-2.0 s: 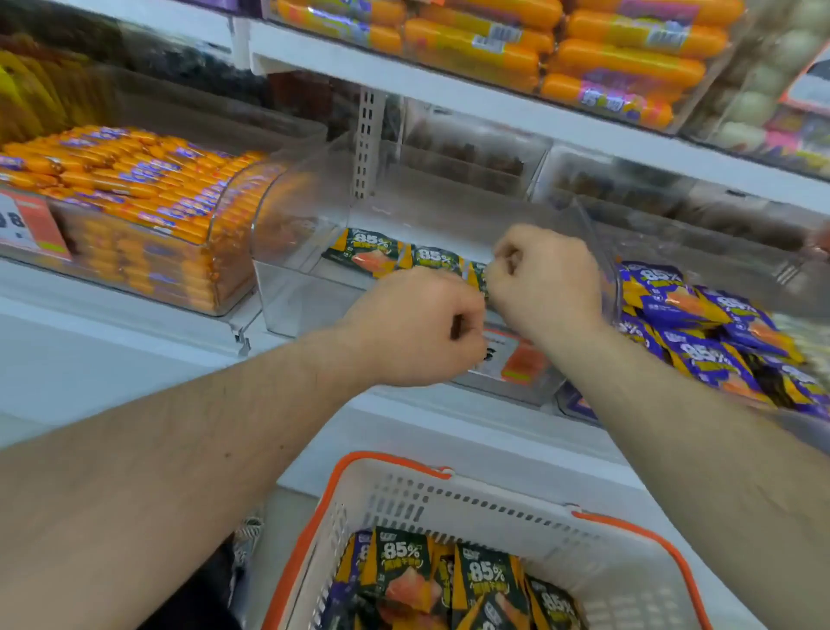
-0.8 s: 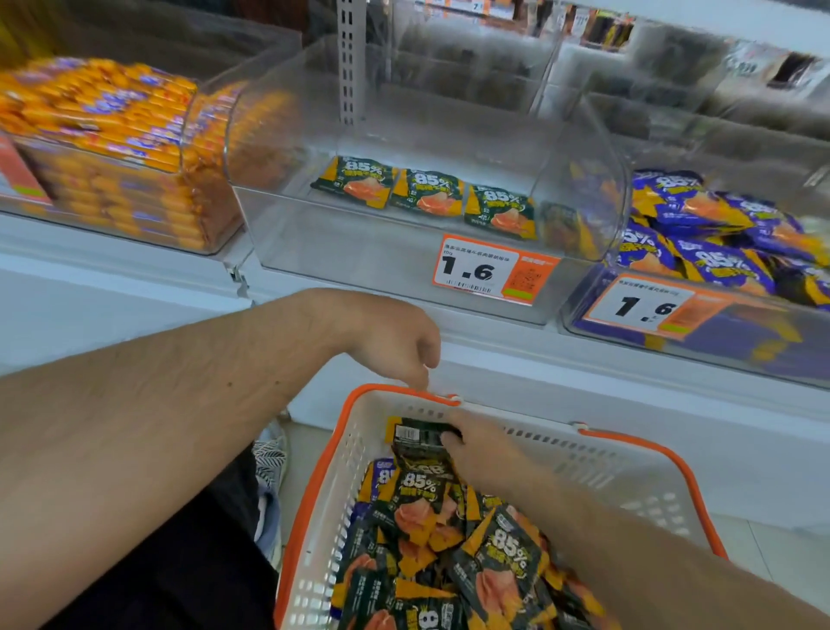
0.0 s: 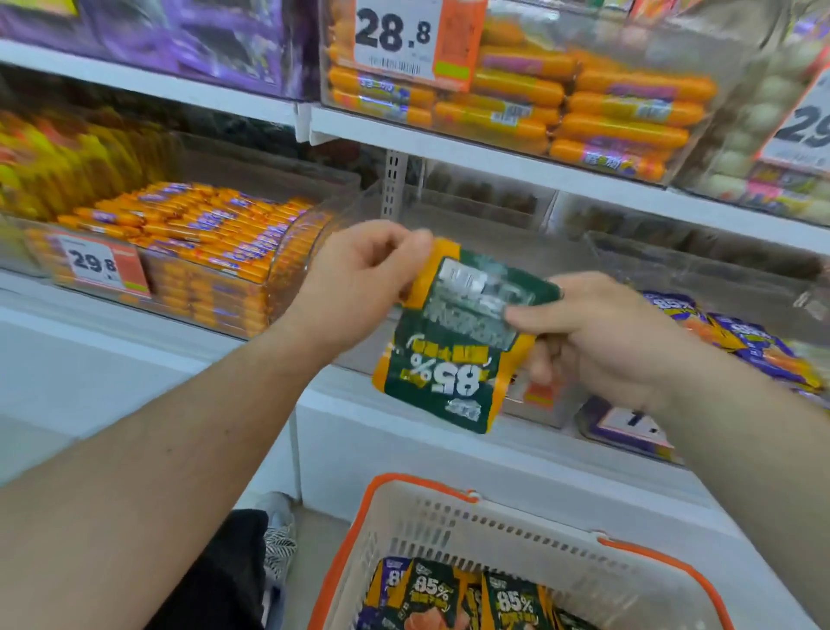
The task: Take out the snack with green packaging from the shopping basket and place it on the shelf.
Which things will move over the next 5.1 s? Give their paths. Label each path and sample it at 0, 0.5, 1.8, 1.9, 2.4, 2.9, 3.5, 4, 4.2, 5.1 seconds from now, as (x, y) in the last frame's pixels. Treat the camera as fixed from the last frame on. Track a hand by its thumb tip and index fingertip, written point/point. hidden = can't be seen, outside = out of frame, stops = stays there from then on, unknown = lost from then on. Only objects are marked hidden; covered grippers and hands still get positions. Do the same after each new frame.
green 85% snack packet: (456, 335) (398, 328) (376, 336) stops
green 85% snack packet: (429, 599) (429, 599) (429, 599) (429, 599) (431, 601) (445, 520) (467, 402) (445, 326) (446, 350) (437, 353)
left hand: (426, 235)/(424, 269) (337, 262)/(328, 254) (449, 459)/(467, 470) (448, 479)/(460, 489) (445, 492)/(449, 497) (429, 476)/(426, 455) (442, 290)/(438, 321) (386, 294)/(397, 299) (383, 297)/(394, 303) (397, 308)/(413, 307)
right hand: (499, 318)/(507, 320) (439, 318)/(435, 332) (488, 469)/(487, 473) (475, 514)/(479, 531) outside/(418, 619) (479, 490)/(468, 499) (505, 388)/(494, 394) (488, 323)/(496, 343) (462, 330)/(467, 356) (430, 298)/(442, 311)

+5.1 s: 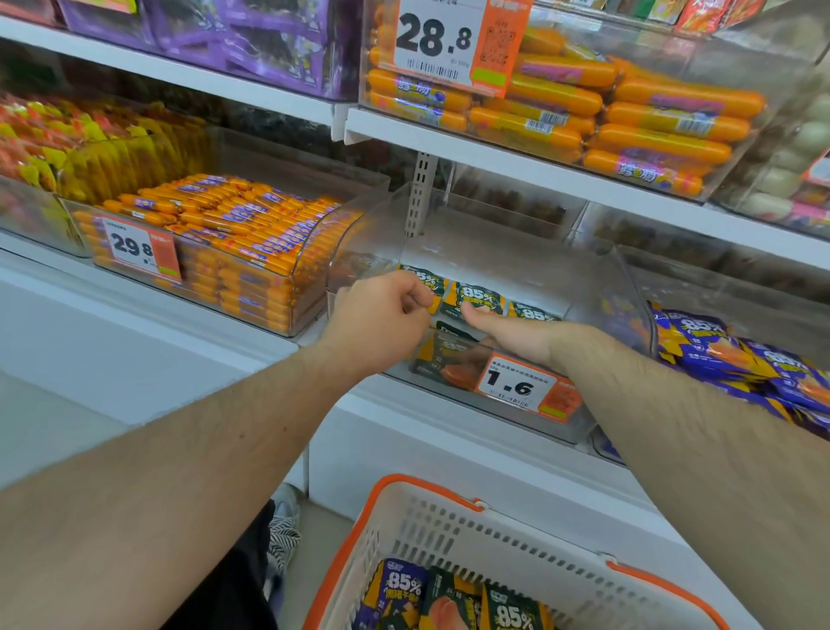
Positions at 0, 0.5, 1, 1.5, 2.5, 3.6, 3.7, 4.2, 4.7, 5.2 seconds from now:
green 85% snack packet: (515, 613) (515, 613) (516, 617) (510, 629) (531, 309) (537, 384) (535, 393) (531, 395) stops
green 85% snack packet: hidden hidden hidden hidden (536, 612) (536, 612) (536, 612) (536, 612) outside (505, 611)
left hand: (417, 309)/(433, 309) (454, 465)/(471, 478) (469, 541)/(475, 534) (479, 544)/(480, 532) (520, 291)/(529, 310) (483, 323)/(490, 341) (483, 327)/(492, 338) (494, 506)/(479, 518) (491, 531)/(466, 531) (499, 526)/(495, 502)
right hand: (451, 302)/(462, 316) (516, 386)/(522, 412) outside/(505, 623) (517, 625)/(505, 609) (572, 352)/(542, 303) (490, 321)/(514, 338) (493, 322)/(517, 340) (545, 447)/(543, 436) outside/(513, 613) (521, 586)/(511, 587)

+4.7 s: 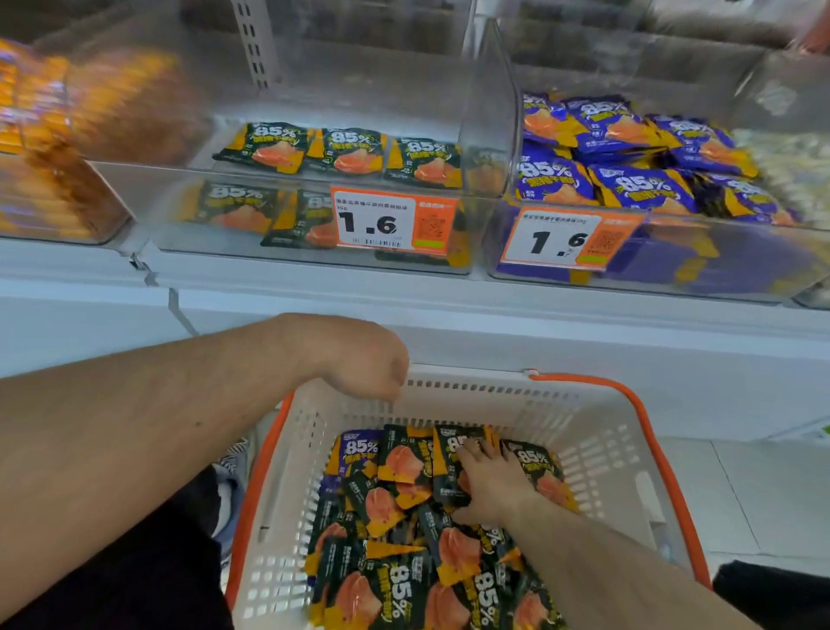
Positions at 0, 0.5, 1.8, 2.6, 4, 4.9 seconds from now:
green 85% snack packet: (459, 461) (433, 444) (238, 115) (260, 130) (263, 138) (263, 138)
green 85% snack packet: hidden hidden hidden hidden (465, 459) (377, 352)
left hand: (396, 383)/(378, 391) (400, 376)/(402, 356) (173, 139)/(209, 140) (179, 140)/(208, 136) (392, 388)/(391, 390) (380, 324)/(388, 324)
right hand: (452, 512)/(460, 440) (450, 420)/(444, 422) (280, 113)/(300, 131) (271, 158)/(273, 155) (465, 508)/(469, 467) (400, 305)/(410, 324)

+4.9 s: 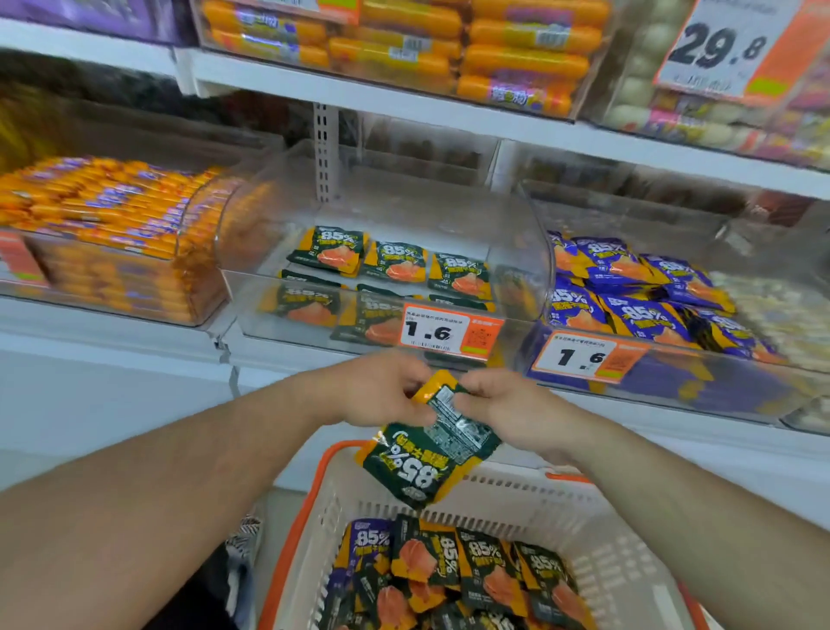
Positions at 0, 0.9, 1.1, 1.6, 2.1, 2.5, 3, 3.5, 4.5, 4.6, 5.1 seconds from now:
green 85% snack packet: (428, 442) (402, 184) (399, 233) (395, 258) stops
green 85% snack packet: (490, 572) (490, 572) (490, 572) (490, 572) (490, 572) (490, 572) (490, 572) (487, 563) (466, 468) (457, 448) (467, 325)
left hand: (430, 416)/(437, 416) (332, 251)/(331, 260) (330, 249)/(329, 261) (335, 253)/(329, 269) (345, 255)/(347, 267) (444, 368)/(458, 363) (448, 513)/(434, 519) (442, 505)/(440, 504) (440, 451)/(451, 427) (439, 421)/(447, 407) (447, 279)/(445, 302)
right hand: (449, 401)/(459, 419) (422, 191)/(416, 216) (419, 237)/(418, 246) (401, 271)/(407, 263) (412, 274)/(413, 270) (501, 276)/(477, 284) (507, 564)/(506, 559) (497, 612)/(484, 598) (493, 416)/(501, 433) (499, 393)/(503, 409) (479, 313)/(469, 319)

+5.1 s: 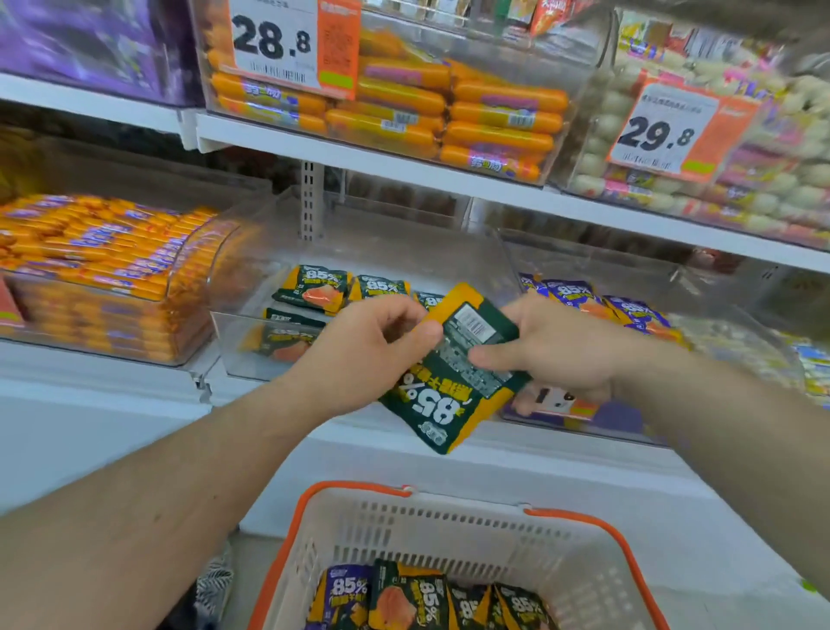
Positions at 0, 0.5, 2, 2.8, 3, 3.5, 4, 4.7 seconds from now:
green 85% snack packet: (454, 370) (428, 293) (442, 310) stops
green 85% snack packet: (409, 599) (409, 599) (409, 599) (404, 594) (407, 591) (413, 580) (421, 500) (354, 348)
left hand: (433, 324)/(432, 346) (376, 316)/(376, 330) (419, 394)/(427, 387) (396, 517)/(396, 515) (389, 516)/(395, 511) (397, 518)/(396, 514) (392, 479)/(392, 470) (314, 261)/(321, 297)
right hand: (463, 356)/(453, 361) (446, 295)/(447, 300) (451, 329)/(454, 313) (402, 610)/(422, 599) outside/(414, 577) (395, 602)/(392, 599) (444, 454)/(457, 482) (388, 331)/(400, 332)

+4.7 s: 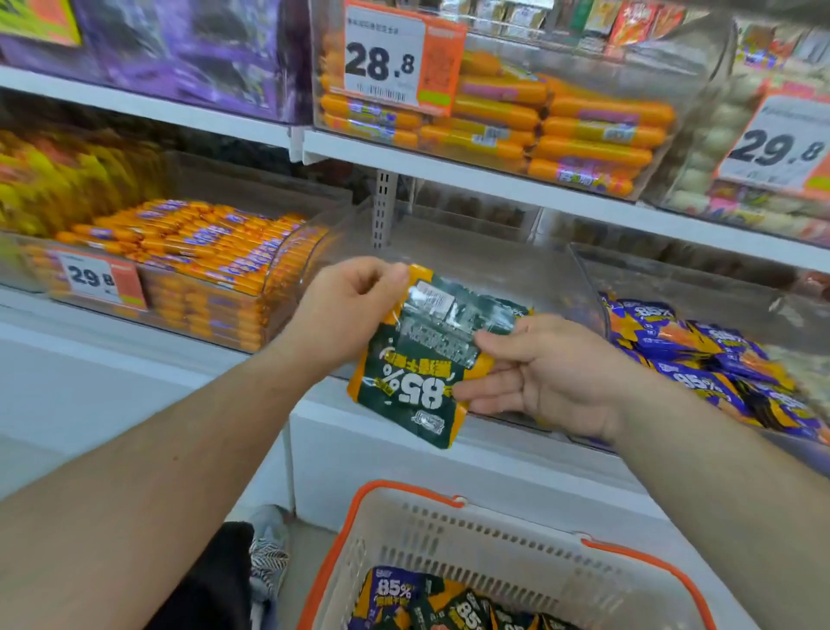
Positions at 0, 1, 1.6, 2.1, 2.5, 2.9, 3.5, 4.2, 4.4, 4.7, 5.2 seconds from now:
green 85% snack packet: (431, 353) (360, 334) (359, 338) (359, 341) (359, 341) (359, 341) hidden hidden hidden hidden hidden
green 85% snack packet: (454, 609) (454, 609) (454, 609) (454, 609) (470, 612) (449, 536) (469, 383) (433, 345) (427, 352) stops
left hand: (399, 268)/(404, 302) (320, 284)/(333, 276) (413, 352)/(415, 361) (436, 515)/(427, 511) (436, 517)/(429, 514) (418, 506)/(420, 451) (456, 338)/(453, 346) (381, 297)/(378, 328) (380, 300)/(372, 332) (385, 310)/(374, 340) (390, 312)/(385, 339)
right hand: (468, 339)/(479, 341) (389, 333)/(395, 320) (450, 278)/(429, 292) (439, 585)/(443, 598) outside (460, 518)/(451, 530) (493, 366)/(485, 373) (458, 334)/(459, 353) (444, 327)/(450, 363) (433, 324)/(466, 357) (421, 352)/(434, 342)

